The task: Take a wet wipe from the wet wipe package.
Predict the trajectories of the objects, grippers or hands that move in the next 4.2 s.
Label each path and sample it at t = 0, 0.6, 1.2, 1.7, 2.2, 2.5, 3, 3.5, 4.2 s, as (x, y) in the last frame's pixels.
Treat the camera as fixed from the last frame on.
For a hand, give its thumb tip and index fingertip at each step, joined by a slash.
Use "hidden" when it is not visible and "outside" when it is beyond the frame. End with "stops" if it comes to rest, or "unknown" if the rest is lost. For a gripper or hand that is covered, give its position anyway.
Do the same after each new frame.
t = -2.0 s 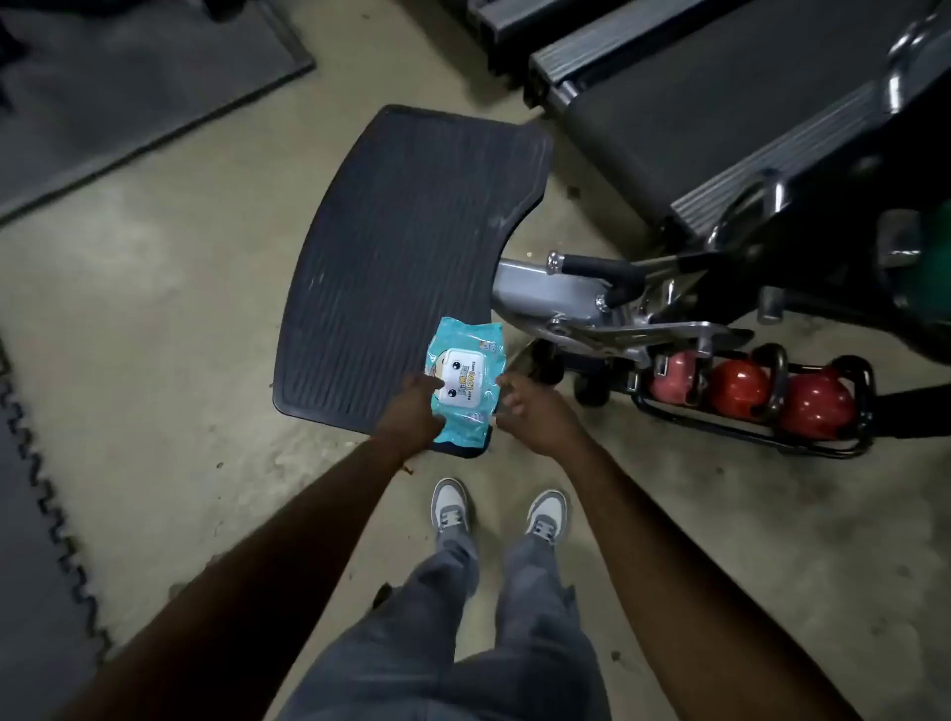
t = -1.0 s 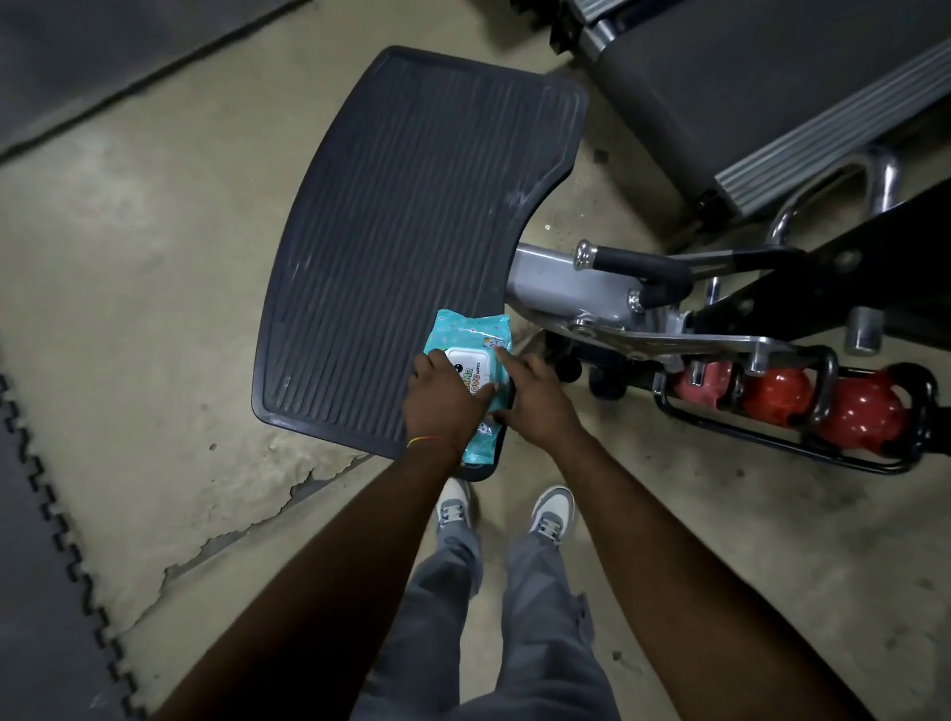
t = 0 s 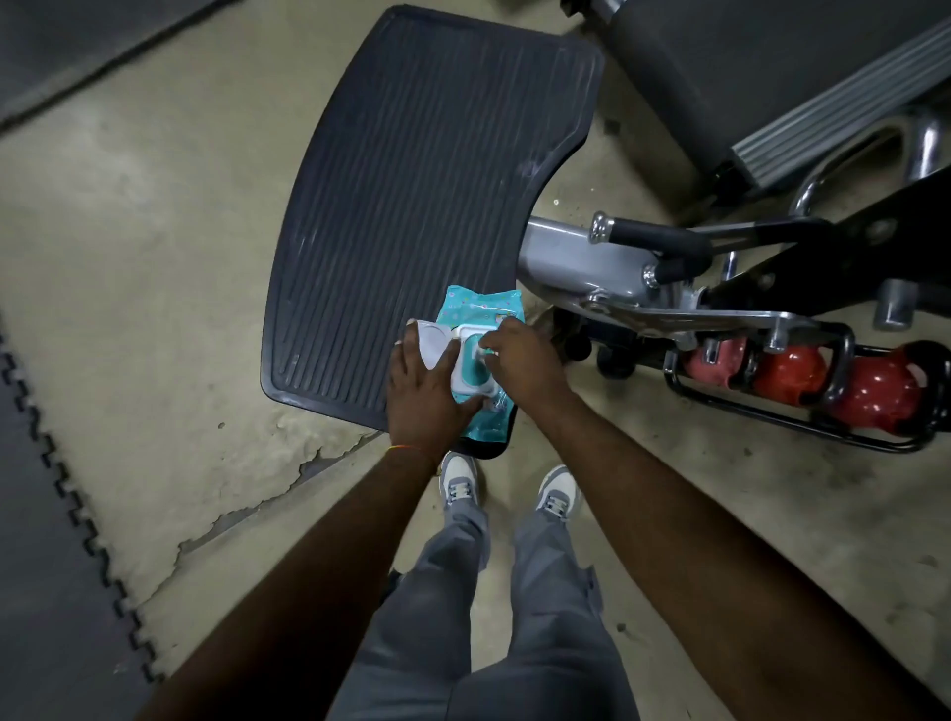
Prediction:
white wet wipe: hidden hidden hidden hidden (478, 348) (479, 350) (482, 352) (482, 350) (527, 325)
right hand: (489, 355)/(483, 349) (474, 347)/(479, 339) (478, 344)/(482, 343) (485, 352)/(486, 351) (491, 346)/(486, 346) (481, 352)/(475, 353) (479, 352)/(469, 348) (483, 352)/(480, 352) (541, 313)/(537, 317)

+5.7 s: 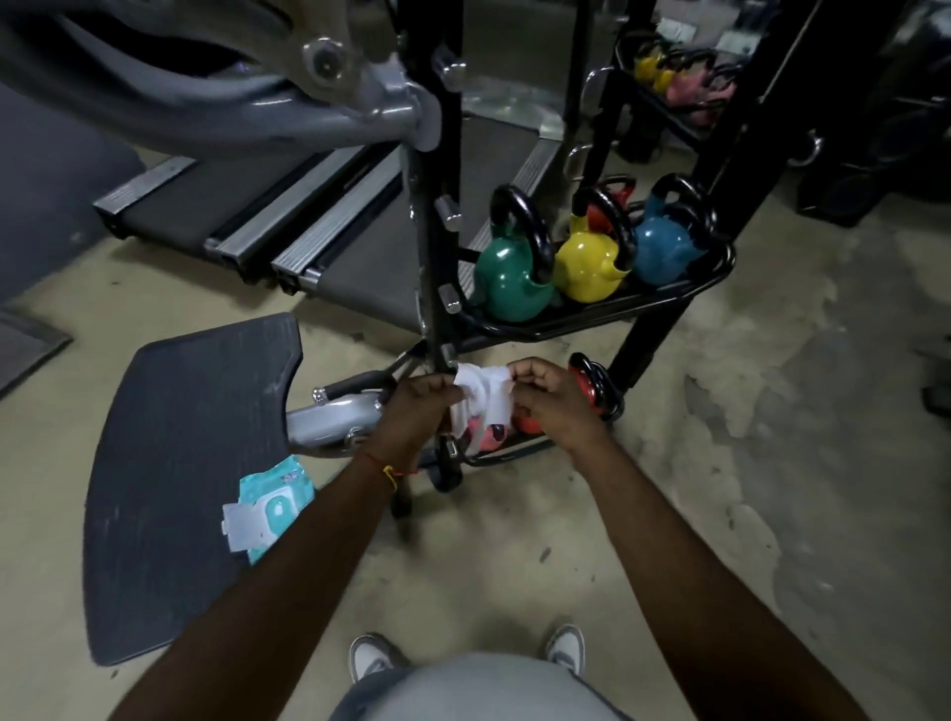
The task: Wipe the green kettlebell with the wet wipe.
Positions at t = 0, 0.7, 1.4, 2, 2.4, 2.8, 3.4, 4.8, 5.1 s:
white wet wipe: (483, 400) (657, 348) (596, 239) (596, 201) (569, 205) (561, 200) (540, 222) (538, 266) (545, 228)
left hand: (470, 392)/(477, 393) (611, 326)/(603, 334) (592, 227)/(586, 230) (598, 202)/(579, 179) (554, 203)/(549, 214) (559, 201)/(554, 206) (526, 206)/(506, 203) (536, 220)/(535, 206) (501, 216)/(521, 196)
right hand: (509, 391)/(504, 377) (650, 343)/(645, 326) (615, 236)/(618, 216) (603, 201)/(599, 188) (583, 197)/(591, 186) (579, 222)/(565, 202) (550, 231)/(547, 219) (547, 278)/(546, 266) (546, 240)/(548, 223)

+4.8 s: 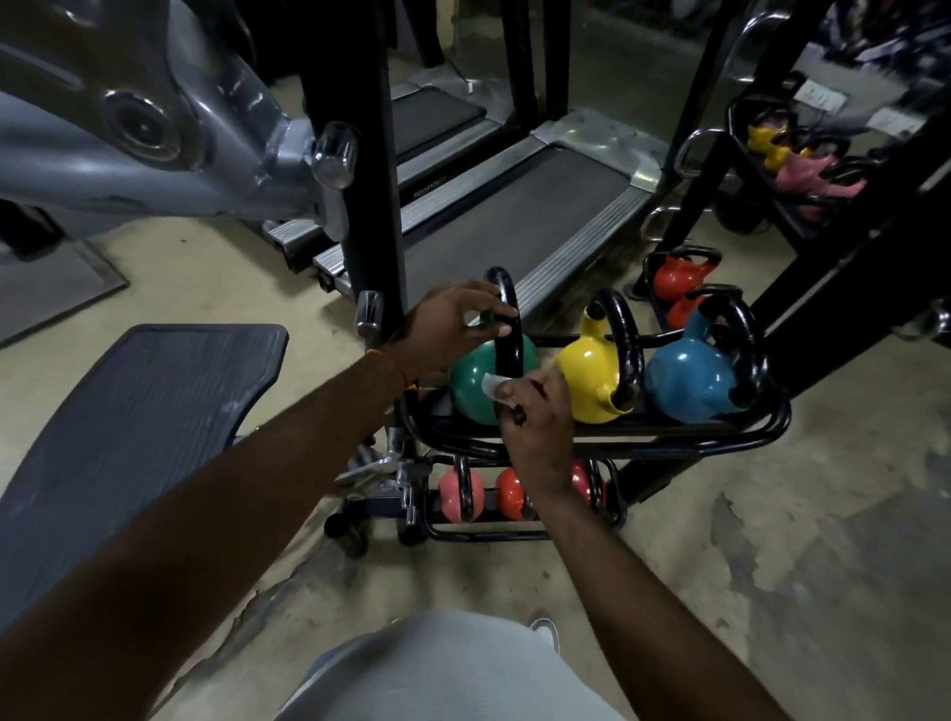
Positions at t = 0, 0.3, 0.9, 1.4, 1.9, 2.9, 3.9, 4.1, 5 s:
white wet wipe: (496, 388) (511, 347) (497, 350) (514, 299) (498, 280) (487, 269) hidden hidden hidden
left hand: (506, 332)/(511, 314) (467, 314)/(500, 295) (492, 282)/(497, 273) (497, 335)/(499, 318) (507, 368)/(513, 342) (521, 335)/(517, 313) (513, 341)/(510, 313) (514, 339)/(513, 311) (506, 358)/(507, 323)
right hand: (507, 404)/(504, 392) (509, 362)/(516, 343) (506, 370)/(500, 350) (516, 296)/(514, 310) (489, 283)/(496, 277) (483, 263)/(493, 276) (473, 298)/(480, 296) (480, 276)/(491, 279) (457, 291)/(468, 301)

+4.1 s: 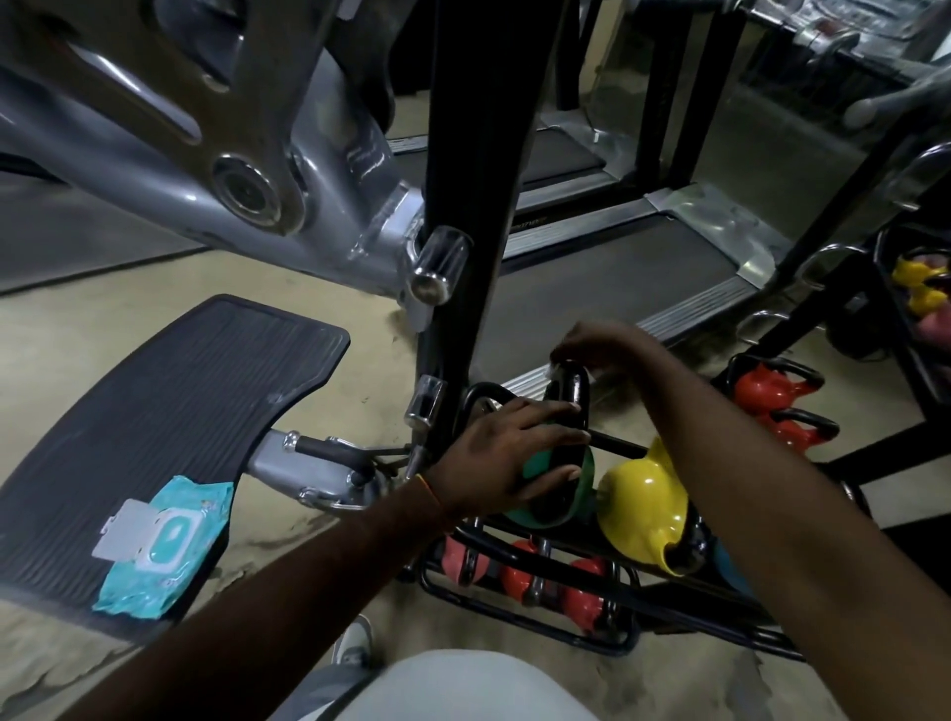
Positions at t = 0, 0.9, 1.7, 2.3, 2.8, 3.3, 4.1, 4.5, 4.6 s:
white wet wipe: hidden hidden (555, 394) hidden hidden hidden (548, 393) (552, 367) (552, 385)
left hand: (575, 465)/(582, 430) (559, 484)/(572, 442) (558, 485)/(571, 442) (555, 487)/(572, 438) (556, 486)/(572, 438) (557, 484)/(572, 437) (556, 484)/(570, 439) (547, 495)/(567, 445) (548, 497)/(567, 444)
right hand: (556, 363)/(567, 372) (527, 377)/(534, 394) (573, 393)/(564, 403) unknown

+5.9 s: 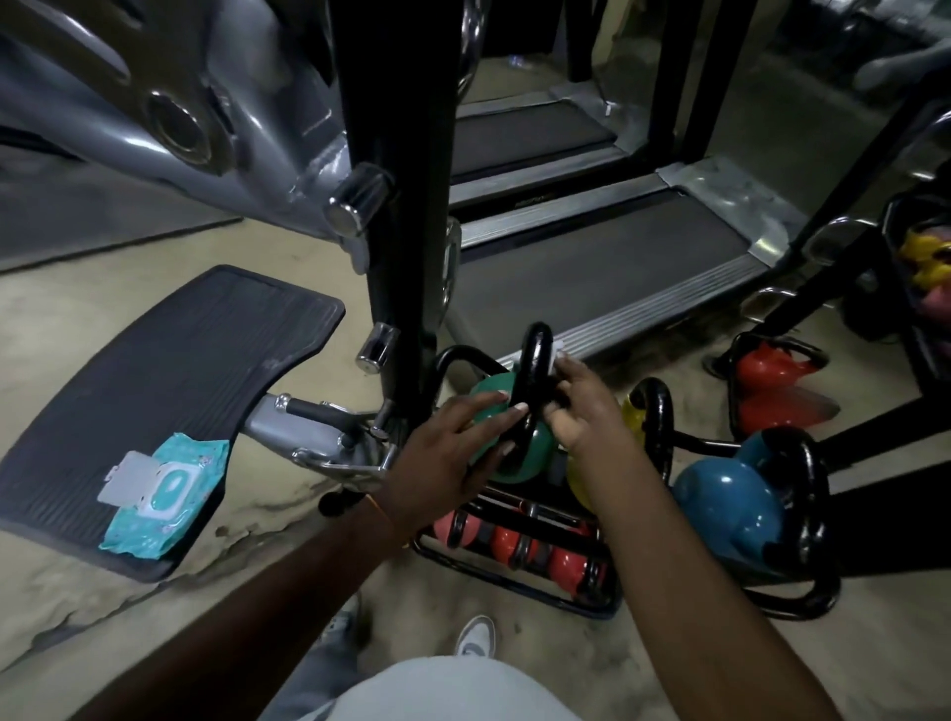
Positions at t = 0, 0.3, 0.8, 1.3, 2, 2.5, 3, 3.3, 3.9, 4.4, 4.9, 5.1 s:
white wet wipe: (556, 361) (533, 351) (515, 375) (538, 394) (549, 379) (523, 382) (527, 400) (529, 411) (521, 401) (541, 410) (516, 433) (517, 413)
left hand: (507, 439)/(518, 401) (489, 464)/(511, 424) (481, 486)/(510, 430) (463, 512)/(497, 448) (472, 486)/(506, 437) (554, 342)/(565, 335) (546, 351)/(539, 338) (552, 352)/(545, 321) (536, 363)/(545, 352) (538, 374)/(547, 347) stops
right hand: (549, 358)/(541, 356) (528, 353)/(536, 356) (502, 379)/(509, 373) (538, 387)/(542, 392) (546, 375)/(544, 383) (527, 391)/(529, 382) (511, 395)/(521, 372) (525, 416)/(528, 404) (520, 407)/(525, 397) (539, 403)/(536, 398) (521, 431)/(528, 424) (500, 422)/(509, 420)

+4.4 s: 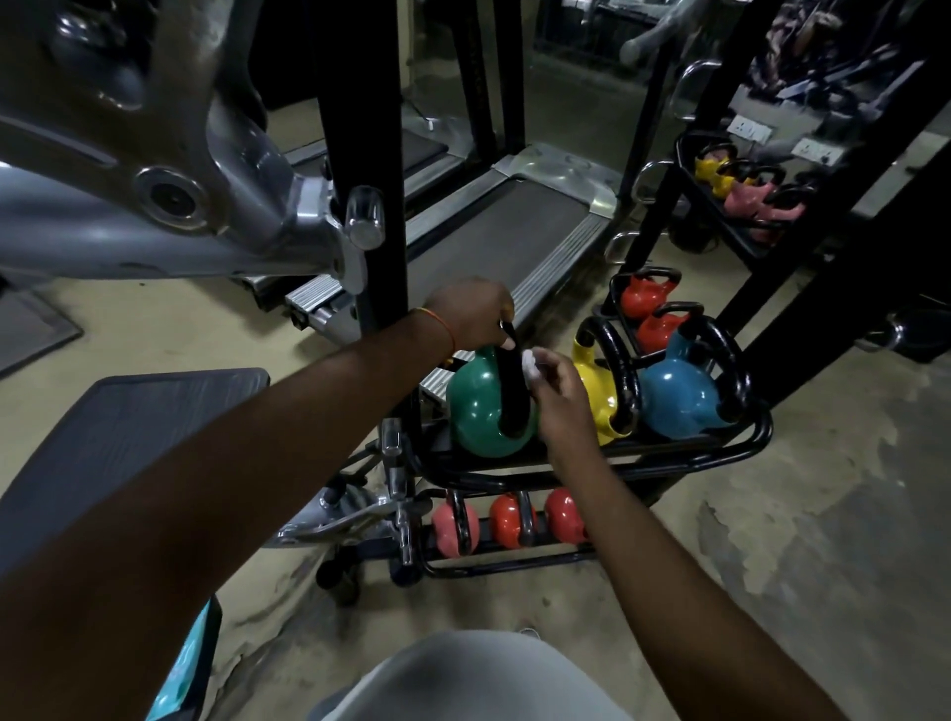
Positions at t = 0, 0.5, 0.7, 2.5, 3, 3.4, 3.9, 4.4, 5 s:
white wet wipe: (529, 366) (517, 392) (509, 378) hidden (513, 430) (536, 406) (529, 407) (522, 428) (645, 396)
left hand: (512, 340)/(508, 317) (513, 342)/(507, 315) (515, 342)/(509, 315) (517, 336)/(509, 311) (515, 339)/(507, 318) (513, 341)/(507, 320) (513, 340)/(504, 324) (507, 334)/(503, 330) (587, 340)/(584, 331)
right hand: (526, 360)/(520, 358) (522, 387)/(524, 381) (498, 392)/(505, 387) (496, 436)/(493, 429) (518, 446)/(512, 426) (531, 405)/(518, 399) (535, 400)/(526, 396) (515, 432)/(528, 420) (652, 387)/(653, 386)

